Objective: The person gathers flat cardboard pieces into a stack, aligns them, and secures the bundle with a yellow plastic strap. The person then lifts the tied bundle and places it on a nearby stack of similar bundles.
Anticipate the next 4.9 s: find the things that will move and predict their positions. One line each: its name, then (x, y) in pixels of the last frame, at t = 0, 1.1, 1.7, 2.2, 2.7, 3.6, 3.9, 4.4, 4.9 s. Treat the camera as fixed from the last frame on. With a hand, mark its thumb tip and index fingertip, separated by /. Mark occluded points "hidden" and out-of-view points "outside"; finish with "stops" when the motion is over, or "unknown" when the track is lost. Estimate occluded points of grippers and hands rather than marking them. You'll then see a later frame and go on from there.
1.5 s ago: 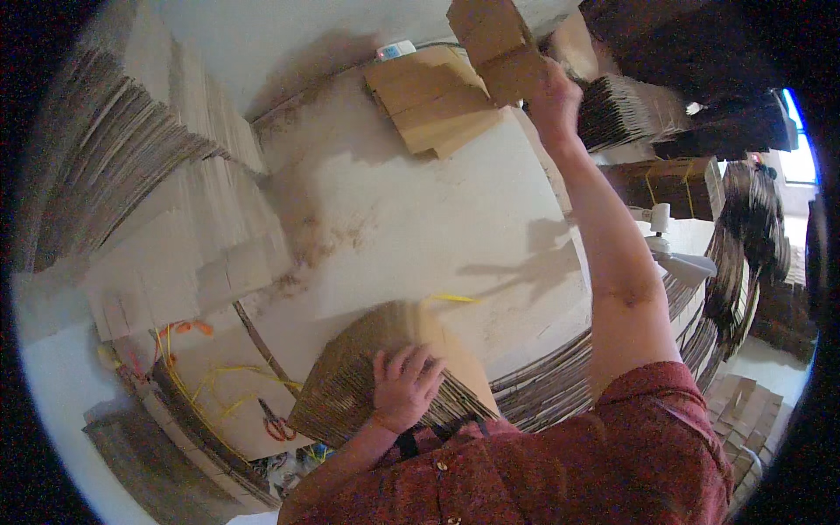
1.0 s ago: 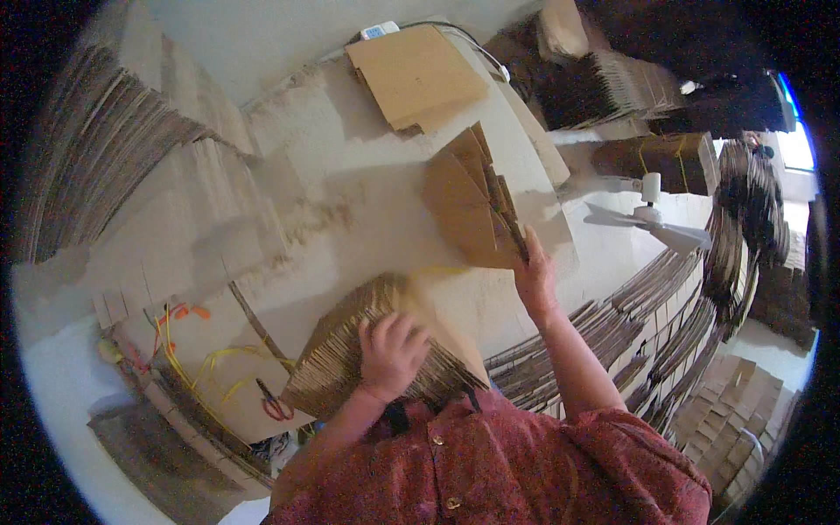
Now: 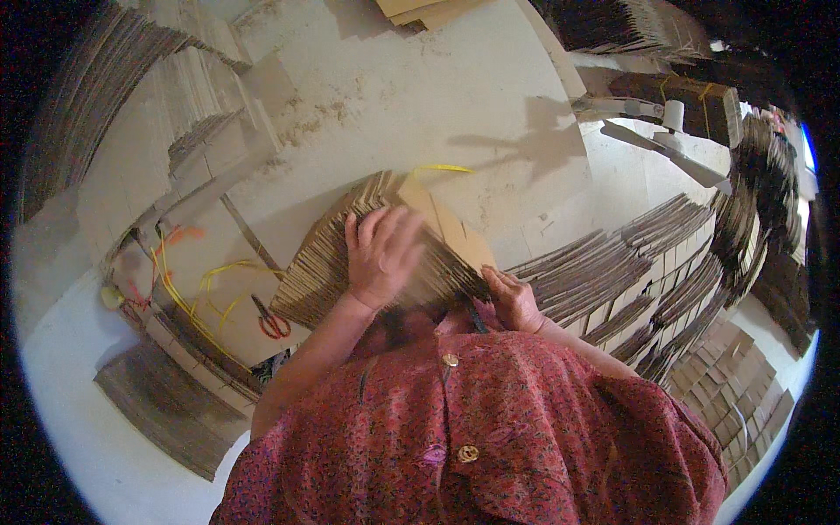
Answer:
stack of flat cardboard pieces: (367, 256) (384, 251) (385, 248) (384, 177) (404, 195) (405, 211) (405, 217) (393, 181) (401, 187)
left hand: (418, 246)/(417, 216) (318, 311)/(320, 304) (321, 275)/(346, 261) (317, 270)/(329, 244) (325, 220)/(348, 205) (338, 231)/(350, 218) (341, 225)/(353, 218) (321, 222)/(336, 209) (305, 213)/(335, 203)
right hand: (484, 303)/(486, 270) (455, 261)/(459, 218) (458, 218)/(434, 221) (493, 214)/(481, 185) (479, 169)/(462, 157) (480, 184)/(452, 161) (499, 159)/(455, 158) (494, 152)/(469, 131) (474, 164)/(464, 141)

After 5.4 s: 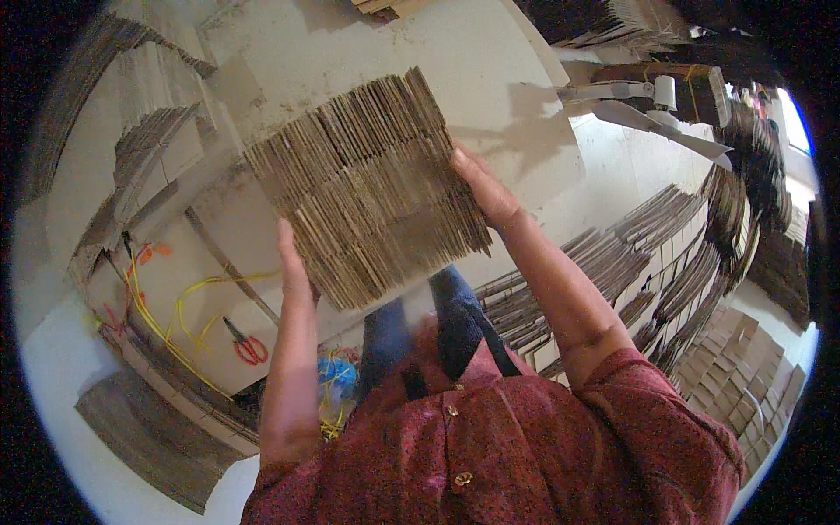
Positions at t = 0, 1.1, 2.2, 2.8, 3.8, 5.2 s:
stack of flat cardboard pieces: (370, 190) (345, 161) (380, 189) (401, 193) (393, 195) (296, 255)
left hand: (278, 221)/(309, 205) (269, 238)/(290, 217) (310, 226)/(332, 210) (316, 209)/(336, 195) (292, 224)/(325, 214) (235, 297)/(264, 272)
right hand: (449, 154)/(428, 133) (471, 134)/(430, 125) (455, 145)/(427, 136) unknown

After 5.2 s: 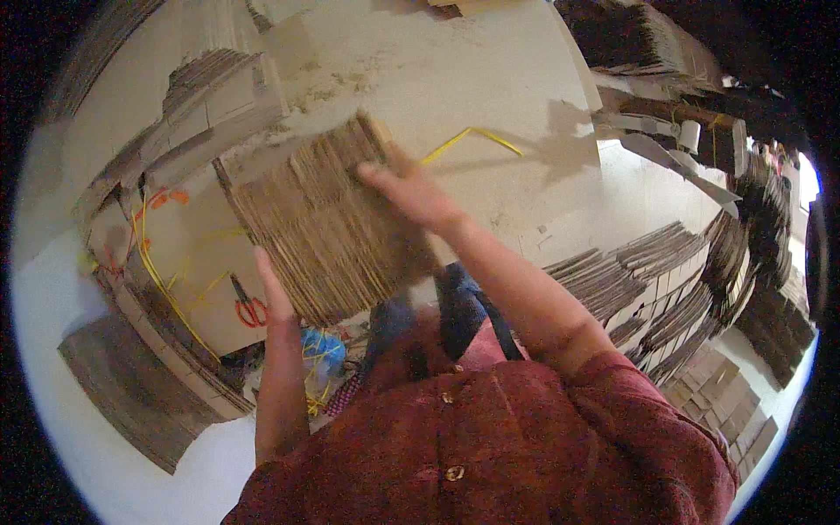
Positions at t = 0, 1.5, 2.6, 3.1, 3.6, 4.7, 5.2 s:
stack of flat cardboard pieces: (331, 220) (439, 211) (412, 239) (413, 230) (427, 240) (441, 229) (427, 214)
left hand: (258, 253)/(289, 233) (368, 230)/(379, 214) (341, 236)/(309, 207) (352, 220)/(319, 192) (485, 178)/(468, 142) (366, 247)/(411, 240) (351, 211)/(373, 208)
right hand: (370, 171)/(391, 147) (494, 169)/(480, 173) (469, 199)/(461, 187) (468, 206)/(463, 181) (472, 211)/(466, 180) (516, 193)/(487, 198) (492, 184)/(469, 188)

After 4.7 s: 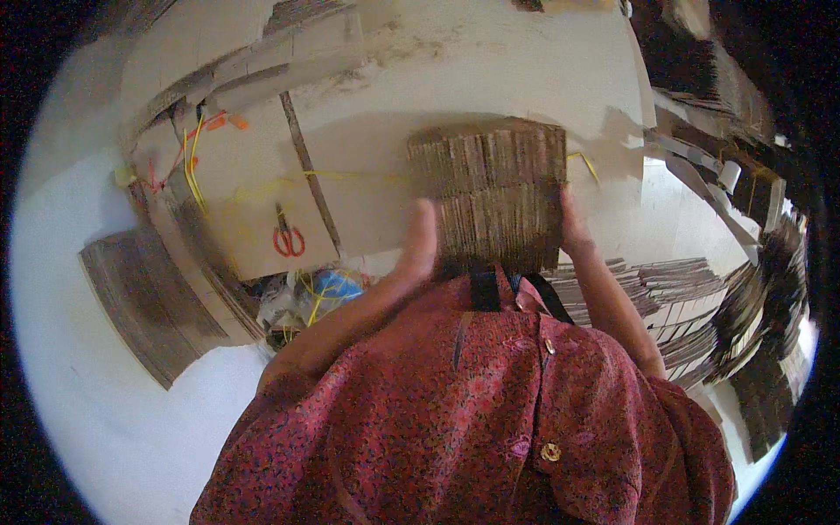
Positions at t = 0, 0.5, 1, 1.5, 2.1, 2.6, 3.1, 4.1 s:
stack of flat cardboard pieces: (492, 197) (482, 181) (458, 201) (463, 201) (469, 197) (454, 202) (456, 199) (489, 204)
yellow plastic strap: (367, 176) (367, 176) (367, 176) (367, 176) (367, 176) (367, 176) (367, 176) (546, 173)
left hand: (423, 197)/(463, 200) (414, 162)/(432, 165) (397, 198)/(408, 200) (398, 206)/(411, 206) (406, 207)/(419, 208) (391, 219)/(409, 227) (377, 239)/(382, 249) (519, 223)/(529, 206)
right hand: (564, 182)/(537, 180) (545, 167)/(523, 167) (519, 198)/(511, 184) (518, 198)/(513, 180) (527, 199)/(515, 193) (520, 199)/(511, 176) (520, 197)/(513, 173) (538, 185)/(542, 187)

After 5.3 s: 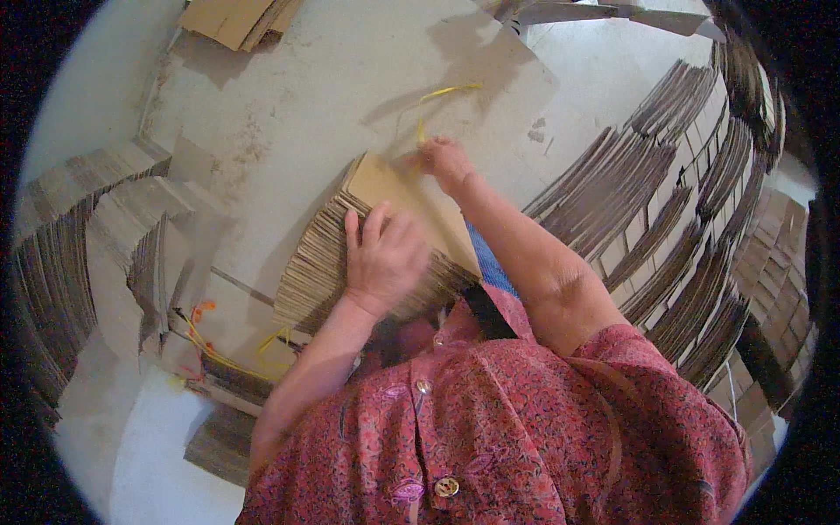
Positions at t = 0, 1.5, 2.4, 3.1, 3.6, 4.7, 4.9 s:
stack of flat cardboard pieces: (367, 247) (348, 262) (361, 254) (330, 279) (367, 242) (355, 263) (347, 261)
yellow plastic strap: (421, 131) (439, 193) (516, 163) (341, 221) (360, 308) (355, 314) (348, 308)
left hand: (424, 247)/(415, 232) (433, 241)/(421, 204) (434, 242)/(412, 205) (383, 274)/(366, 245) (370, 302)/(349, 288) (373, 295)/(352, 287) (378, 286)/(356, 276)
right hand: (422, 142)/(419, 148) (436, 224)/(443, 220) (490, 174)/(485, 154) (366, 257)/(350, 250) (369, 296)/(340, 295) (351, 314)/(339, 317) (343, 311)/(328, 313)

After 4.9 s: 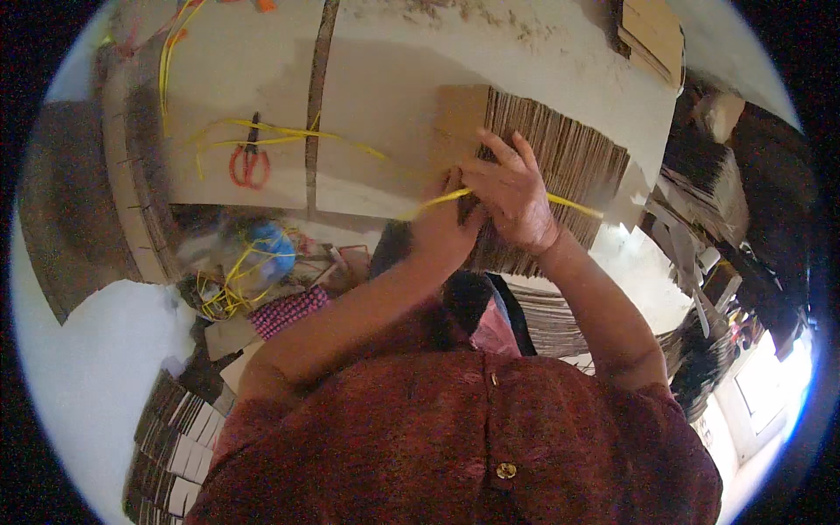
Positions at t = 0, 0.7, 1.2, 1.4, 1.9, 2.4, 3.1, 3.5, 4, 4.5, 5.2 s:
yellow plastic strap: (459, 194) (472, 171) (481, 166) (479, 161) (474, 152) (484, 160) (463, 133) (465, 137) (504, 134) (516, 167) (527, 164)
left hand: (480, 211)/(463, 180) (390, 162)/(392, 151) (398, 128)/(398, 126) (406, 107)/(403, 107) (469, 201)/(462, 186) (483, 203)/(479, 171) (420, 138)/(411, 143) (448, 157)/(444, 167) unknown
right hand: (485, 195)/(467, 177) (488, 179)/(479, 166) (495, 179)/(484, 163) (494, 177)/(483, 160) (494, 165)/(486, 151) (495, 168)/(484, 155) (486, 157)/(475, 136) (481, 160)/(470, 134) (470, 160)/(471, 154) (477, 159)/(470, 152) (491, 151)/(490, 145)

